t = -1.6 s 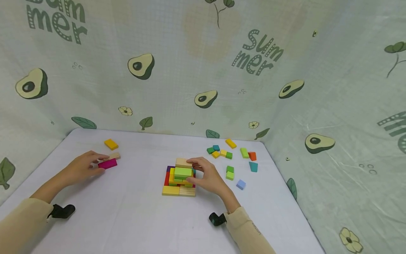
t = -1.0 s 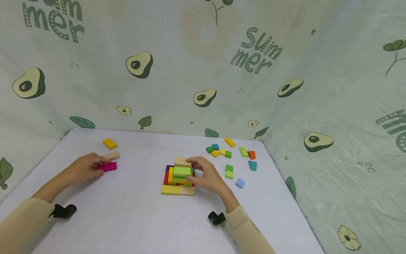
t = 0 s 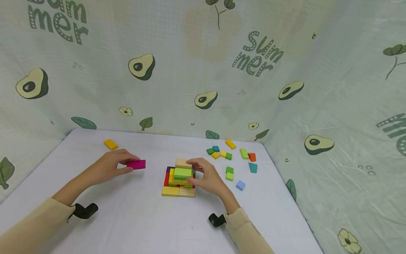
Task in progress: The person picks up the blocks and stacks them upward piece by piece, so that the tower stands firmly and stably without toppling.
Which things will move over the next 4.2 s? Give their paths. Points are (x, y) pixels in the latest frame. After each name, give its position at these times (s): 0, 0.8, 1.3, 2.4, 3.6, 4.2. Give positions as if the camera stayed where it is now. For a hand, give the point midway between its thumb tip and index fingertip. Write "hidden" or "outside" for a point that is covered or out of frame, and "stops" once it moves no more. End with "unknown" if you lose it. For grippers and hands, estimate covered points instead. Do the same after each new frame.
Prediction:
magenta rectangular block: (136, 164) (176, 169) (180, 171) (184, 171) stops
left hand: (133, 168) (174, 173) (179, 174) (181, 174) (110, 158) (112, 159)

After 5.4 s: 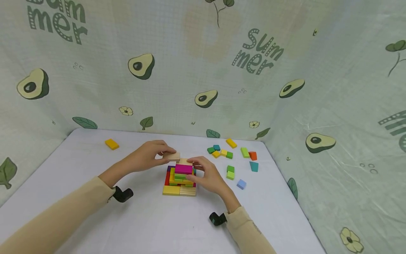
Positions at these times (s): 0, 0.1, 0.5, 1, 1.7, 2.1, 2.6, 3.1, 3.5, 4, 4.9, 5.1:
natural wood rectangular block: (171, 157) (174, 157) (179, 159) (182, 160) stops
yellow rectangular block: (112, 144) (112, 144) (112, 144) (112, 144) (112, 144) (112, 144) (112, 144) (113, 145) (114, 146) (114, 150) (135, 154) (148, 155)
left hand: (171, 160) (174, 160) (180, 162) (177, 161) (179, 162) (180, 162) (161, 148) (129, 145) (115, 152) (113, 151) (135, 157) (148, 158)

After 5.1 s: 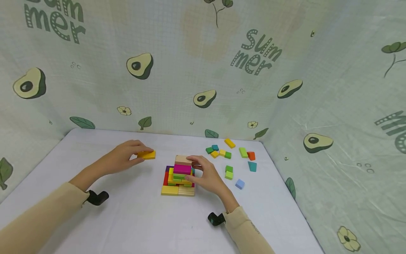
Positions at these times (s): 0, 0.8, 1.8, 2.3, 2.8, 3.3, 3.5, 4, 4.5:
yellow rectangular block: (147, 155) (175, 165) (183, 166) stops
left hand: (147, 158) (175, 169) (181, 168) stops
right hand: (185, 170) (186, 170) (186, 170) (185, 169) (186, 168) (185, 168) (185, 168) (192, 167) (221, 171)

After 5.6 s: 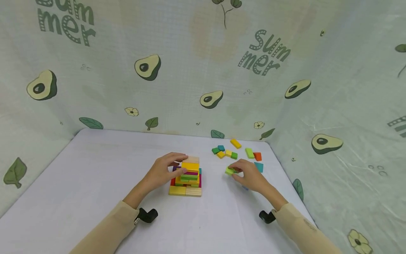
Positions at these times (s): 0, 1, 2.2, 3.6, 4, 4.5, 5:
lime green square block: (230, 171) (191, 159) (187, 159) stops
green square block: (236, 170) (236, 170) (236, 170) (235, 170) (225, 164) (204, 159) (195, 159)
right hand: (232, 174) (193, 162) (191, 160) (237, 172) (227, 167) (205, 162) (197, 163)

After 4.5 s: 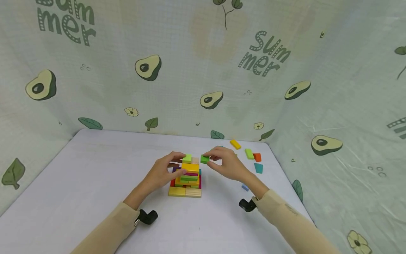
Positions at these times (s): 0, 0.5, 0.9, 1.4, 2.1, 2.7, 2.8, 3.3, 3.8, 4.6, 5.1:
green square block: (205, 159) (196, 159) stops
light blue square block: (245, 188) (245, 188) (245, 188) (245, 188) (247, 186) (242, 185) (239, 182) (206, 168) (198, 169) (192, 166) (188, 166)
right hand: (206, 162) (197, 163) (196, 163) (211, 162) (249, 189) (245, 187) (241, 184) (208, 171) (199, 173) (194, 172) (190, 171)

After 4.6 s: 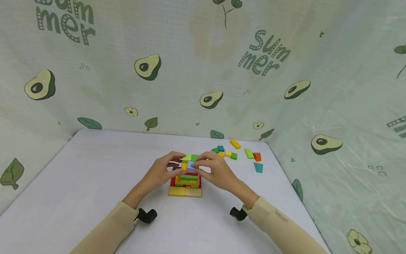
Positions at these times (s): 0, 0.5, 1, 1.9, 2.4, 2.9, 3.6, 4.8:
green square block: (233, 155) (233, 155) (233, 155) (233, 155) (233, 155) (233, 155) (235, 157) (196, 164)
right hand: (194, 171) (190, 171) (189, 170) (189, 170) (194, 166) (230, 156) (237, 159) (198, 170)

